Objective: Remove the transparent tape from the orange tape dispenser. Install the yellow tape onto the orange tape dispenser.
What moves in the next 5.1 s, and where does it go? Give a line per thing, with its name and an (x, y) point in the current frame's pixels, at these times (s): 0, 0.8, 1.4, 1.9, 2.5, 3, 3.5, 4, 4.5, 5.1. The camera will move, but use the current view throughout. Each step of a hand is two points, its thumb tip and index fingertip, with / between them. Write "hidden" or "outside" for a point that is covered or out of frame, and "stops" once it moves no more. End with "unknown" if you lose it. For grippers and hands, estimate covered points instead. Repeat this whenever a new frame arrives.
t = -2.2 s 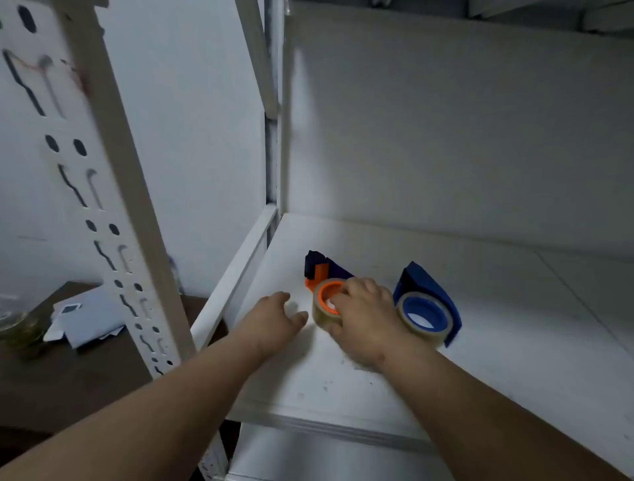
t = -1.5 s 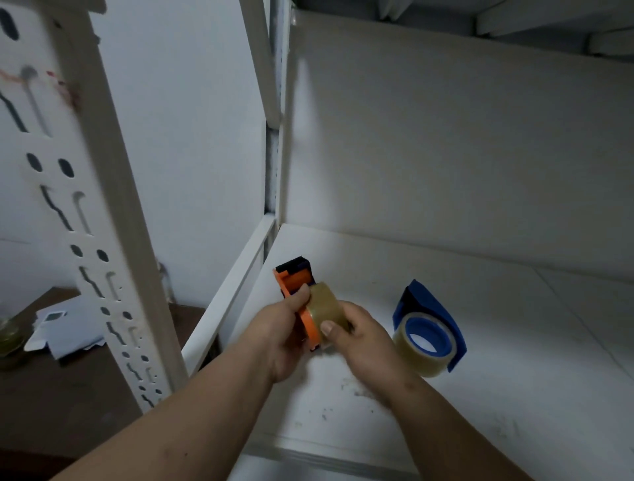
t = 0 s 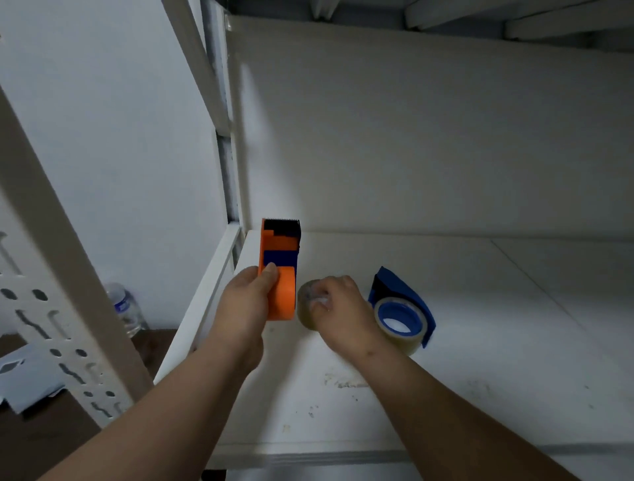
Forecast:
orange tape dispenser: (280, 270) outside outside outside outside outside outside outside outside outside
left hand: (273, 265)/(285, 272) outside outside outside outside outside outside/(632, 267) outside outside outside
right hand: (315, 298)/(306, 290) outside/(615, 357) outside outside outside outside outside outside outside outside

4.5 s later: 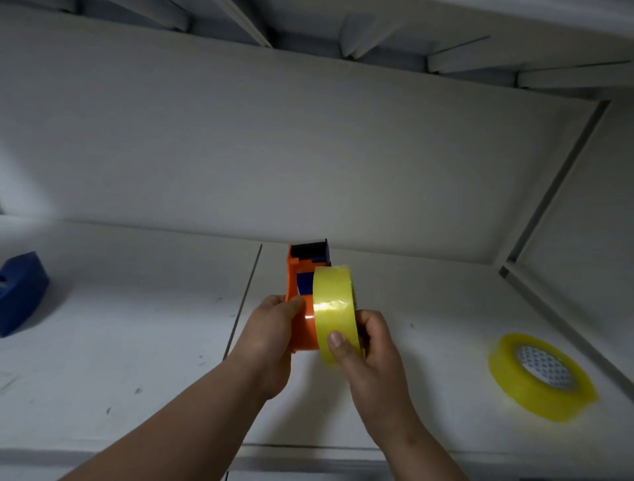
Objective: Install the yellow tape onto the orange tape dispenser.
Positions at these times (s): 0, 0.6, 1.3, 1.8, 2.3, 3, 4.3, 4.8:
orange tape dispenser: (304, 293) (267, 279) (46, 294) outside outside outside outside outside
yellow tape roll: (336, 312) (275, 322) (39, 333) outside outside outside outside outside
left hand: (297, 299)/(305, 301) (249, 283)/(281, 300) (44, 303)/(82, 311) outside outside outside outside outside
right hand: (330, 334)/(337, 320) (263, 338)/(274, 331) (2, 356)/(49, 323) outside outside outside outside outside

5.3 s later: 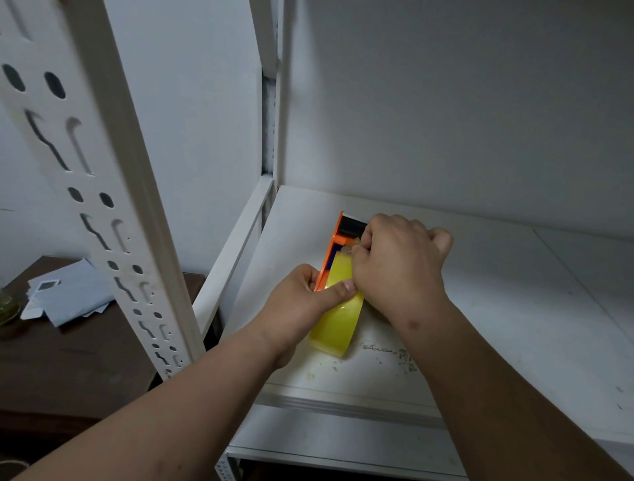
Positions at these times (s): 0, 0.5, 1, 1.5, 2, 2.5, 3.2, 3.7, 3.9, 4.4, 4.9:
orange tape dispenser: (342, 256) (337, 257) (336, 260) (337, 270) (344, 272) (347, 272) (357, 272) (352, 270) (350, 270) (366, 275) (363, 272)
yellow tape roll: (338, 304) (335, 307) (325, 308) (320, 312) (322, 313) (322, 315) (331, 314) (326, 313) (325, 313) (336, 312) (331, 312)
left hand: (355, 283)/(329, 287) (355, 280)/(332, 286) (341, 273)/(330, 289) (336, 261)/(320, 290) (339, 259)/(323, 292) (347, 284)/(330, 301) (363, 280)/(339, 296) (359, 279)/(339, 294) (357, 280)/(338, 295) (364, 270)/(340, 293) (361, 271)/(343, 289)
right hand: (363, 246)/(368, 247) (366, 239)/(364, 241) (360, 236)/(366, 234) (349, 224)/(356, 227) (351, 238)/(361, 239) (357, 241)/(354, 238) (378, 253)/(379, 249) (368, 248)/(376, 245) (363, 249)/(368, 245) (391, 266)/(399, 257) (387, 252)/(390, 252)

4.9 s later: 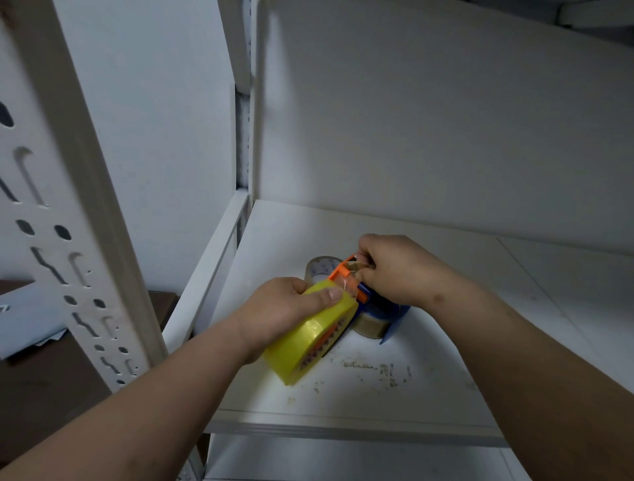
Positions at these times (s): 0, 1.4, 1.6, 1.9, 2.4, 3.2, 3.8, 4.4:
orange tape dispenser: (342, 290) (331, 292) (331, 293) (336, 291) (331, 286) (330, 280) (327, 277) (324, 276)
yellow tape roll: (311, 332) (299, 333) (299, 334) (306, 336) (302, 330) (307, 324) (303, 322) (301, 322)
left hand: (340, 289)/(323, 307) (322, 289)/(318, 269) (331, 291)/(321, 302) (350, 287)/(316, 304) (329, 309)/(325, 302) (323, 290)/(321, 286) (308, 300)/(314, 283) (306, 291)/(311, 285)
right hand: (365, 268)/(368, 268) (358, 279)/(364, 282) (361, 275)/(369, 280) (365, 266)/(371, 271) (362, 242)/(364, 248) (380, 202)/(376, 208) (383, 187)/(377, 193) (377, 186)/(371, 191)

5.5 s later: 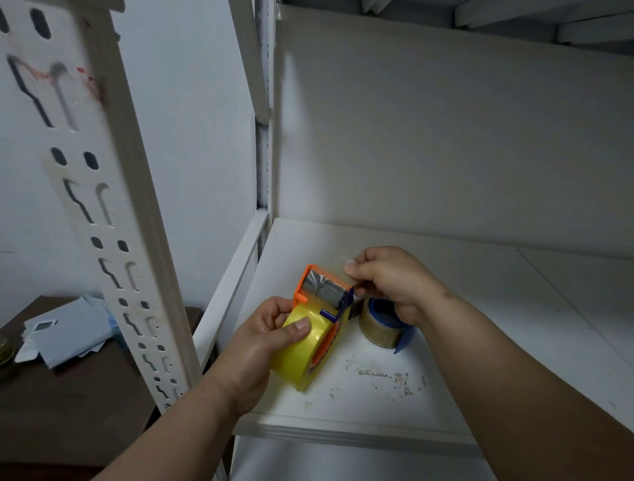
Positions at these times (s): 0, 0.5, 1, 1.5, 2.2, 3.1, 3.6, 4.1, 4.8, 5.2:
orange tape dispenser: (321, 303) (302, 321) (313, 330) (308, 339) (315, 338) (309, 340) (310, 335) (312, 325) (313, 305) (305, 304)
yellow tape roll: (306, 345) (298, 356) (306, 367) (303, 375) (308, 374) (305, 378) (305, 374) (305, 364) (308, 346) (305, 347)
left hand: (310, 328)/(307, 314) (294, 353)/(296, 319) (304, 373)/(296, 327) (304, 379)/(302, 332) (303, 377)/(302, 333) (299, 381)/(300, 337) (301, 372)/(303, 333) (301, 361)/(306, 325) (292, 308)/(303, 301) (284, 287)/(292, 297)
right hand: (345, 268)/(351, 273) (313, 294)/(322, 291) (324, 280)/(323, 289) (294, 311)/(304, 285) (310, 314)/(308, 283) (306, 306)/(307, 291) (303, 297)/(308, 288) (322, 286)/(315, 286) (333, 287)/(320, 289) (315, 326)/(330, 309)

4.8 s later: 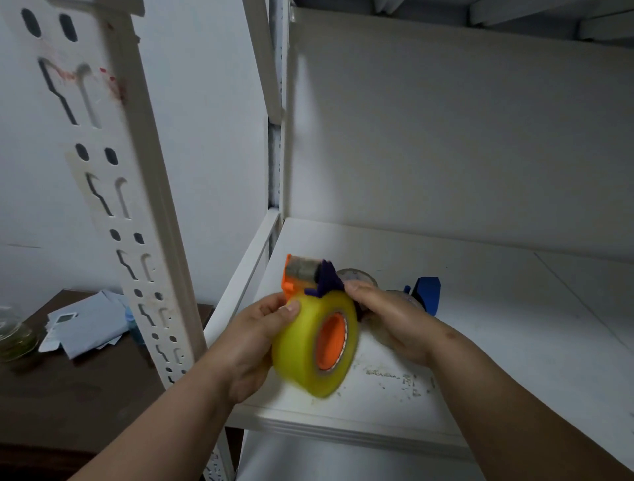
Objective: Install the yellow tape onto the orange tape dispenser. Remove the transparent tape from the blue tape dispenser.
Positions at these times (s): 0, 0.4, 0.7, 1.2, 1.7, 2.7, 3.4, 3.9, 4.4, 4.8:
orange tape dispenser: (321, 303) (312, 303) (310, 302) (305, 303) (309, 291) (295, 297) stops
yellow tape roll: (316, 343) (311, 347) (312, 339) (307, 337) (302, 333) (277, 324) stops
blue tape dispenser: (421, 300) (421, 300) (421, 300) (421, 300) (416, 308) (452, 301) (463, 307) (435, 285) (399, 291) (390, 294)
brownish transparent tape roll: hidden (400, 312) (400, 312) (400, 312) (395, 318) (417, 320) (430, 325) (419, 316) (447, 296) (430, 305)
left hand: (300, 305)/(311, 299) (292, 285)/(301, 295) (298, 297)/(285, 285) (295, 311)/(291, 289) (328, 301)/(329, 270) (411, 307)/(408, 298) (426, 313)/(415, 299) (397, 295)/(410, 285) (368, 299)/(371, 280) (346, 295)/(355, 277)
right hand: (341, 285)/(329, 288) (323, 324)/(339, 308) (328, 316)/(345, 310) (324, 302)/(338, 290) (418, 284)/(442, 275) (451, 286)/(444, 268) (461, 297)/(462, 272) (422, 324)/(423, 316) (448, 300)/(446, 298) (443, 324)/(430, 313)

